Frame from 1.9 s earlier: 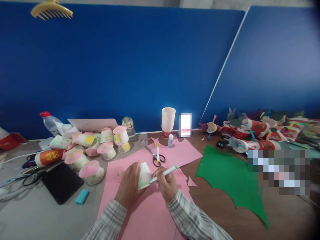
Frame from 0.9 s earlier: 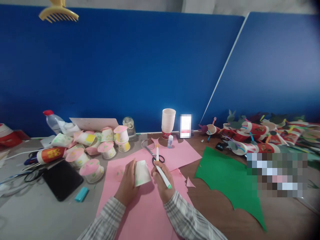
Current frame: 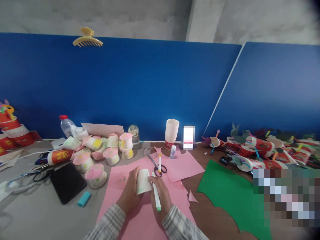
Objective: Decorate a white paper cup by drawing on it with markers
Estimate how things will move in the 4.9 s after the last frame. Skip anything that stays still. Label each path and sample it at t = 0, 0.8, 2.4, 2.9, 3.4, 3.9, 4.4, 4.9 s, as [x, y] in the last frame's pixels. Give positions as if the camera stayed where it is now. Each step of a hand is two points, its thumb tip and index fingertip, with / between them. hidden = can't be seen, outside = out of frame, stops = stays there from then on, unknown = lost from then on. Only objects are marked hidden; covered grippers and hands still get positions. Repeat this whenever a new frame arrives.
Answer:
white paper cup with green drawings: [144, 181] [151, 175] [144, 183] stops
white marker with green end: [156, 195] [160, 196] [158, 200] [165, 185] [166, 185] [165, 185] [165, 185] [171, 182]
left hand: [147, 187]/[139, 166] [134, 175]/[135, 165] [150, 194]/[142, 170] [150, 200]/[141, 168] [151, 200]/[142, 168] [151, 199]/[143, 169] stops
right hand: [152, 187]/[147, 178] [155, 182]/[151, 178] [152, 189]/[146, 183] [162, 183]/[155, 180] [162, 182]/[155, 183] [161, 181]/[154, 185] [162, 182]/[154, 184] [167, 179]/[159, 178]

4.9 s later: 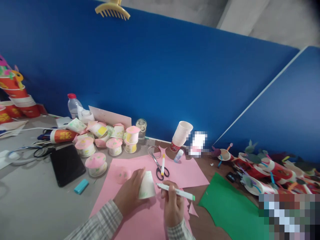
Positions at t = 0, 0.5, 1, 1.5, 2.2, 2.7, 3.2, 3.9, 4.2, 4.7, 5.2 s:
white marker with green end: [177, 191] [173, 192] [171, 193] [171, 192] stops
left hand: [151, 201]/[146, 168] [152, 201]/[146, 169] [150, 205]/[148, 172] [150, 209]/[148, 171] [151, 209]/[149, 172] [151, 209]/[149, 172] [152, 209]/[149, 172] [150, 209]/[149, 171] [151, 208]/[149, 172] [151, 211]/[148, 172] [151, 211]/[148, 172]
right hand: [173, 187]/[163, 183] [169, 188]/[160, 187] [167, 188]/[158, 187] [167, 186]/[158, 188] [166, 186]/[158, 187] [165, 187]/[157, 189] [165, 186]/[157, 190] [166, 184]/[159, 187] [166, 184]/[159, 187] [167, 183]/[159, 189] [165, 185]/[158, 192]

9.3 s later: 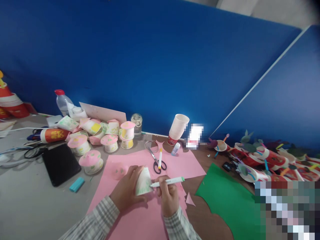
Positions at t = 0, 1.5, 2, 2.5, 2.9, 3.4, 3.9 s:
white paper cup with green drawings: [143, 182] [144, 182] [144, 182] [144, 181] [145, 181] [142, 175] [146, 177]
white marker with green end: [167, 182] [167, 181] [168, 180] [171, 180] [169, 184] [161, 187] [156, 195]
left hand: [147, 202]/[144, 166] [148, 202]/[145, 166] [148, 202]/[144, 166] [147, 200]/[145, 166] [150, 196]/[145, 166] [148, 189]/[138, 161] unknown
right hand: [162, 177]/[156, 185] [162, 176]/[157, 186] [164, 174]/[157, 183] [166, 175]/[161, 172] [161, 176]/[160, 169] [156, 186]/[157, 170] [152, 185]/[151, 172]

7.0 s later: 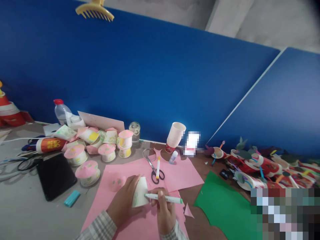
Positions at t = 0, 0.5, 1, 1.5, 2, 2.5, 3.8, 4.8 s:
white marker with green end: [164, 198] [164, 198] [164, 198] [164, 198] [161, 206] [160, 207] [163, 203] [165, 199]
right hand: [162, 191]/[153, 196] [161, 192]/[152, 195] [161, 192]/[152, 195] [161, 192]/[151, 193] [157, 201]/[148, 202] [155, 199]/[147, 206] [158, 195]/[151, 204] [160, 191]/[154, 201]

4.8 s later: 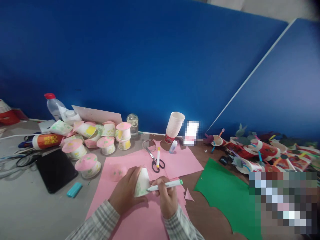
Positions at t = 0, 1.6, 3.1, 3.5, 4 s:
white marker with green end: [165, 185] hidden [162, 186] [161, 186] [158, 188]
left hand: [146, 201]/[143, 166] [149, 194]/[142, 165] [145, 190]/[138, 163] stops

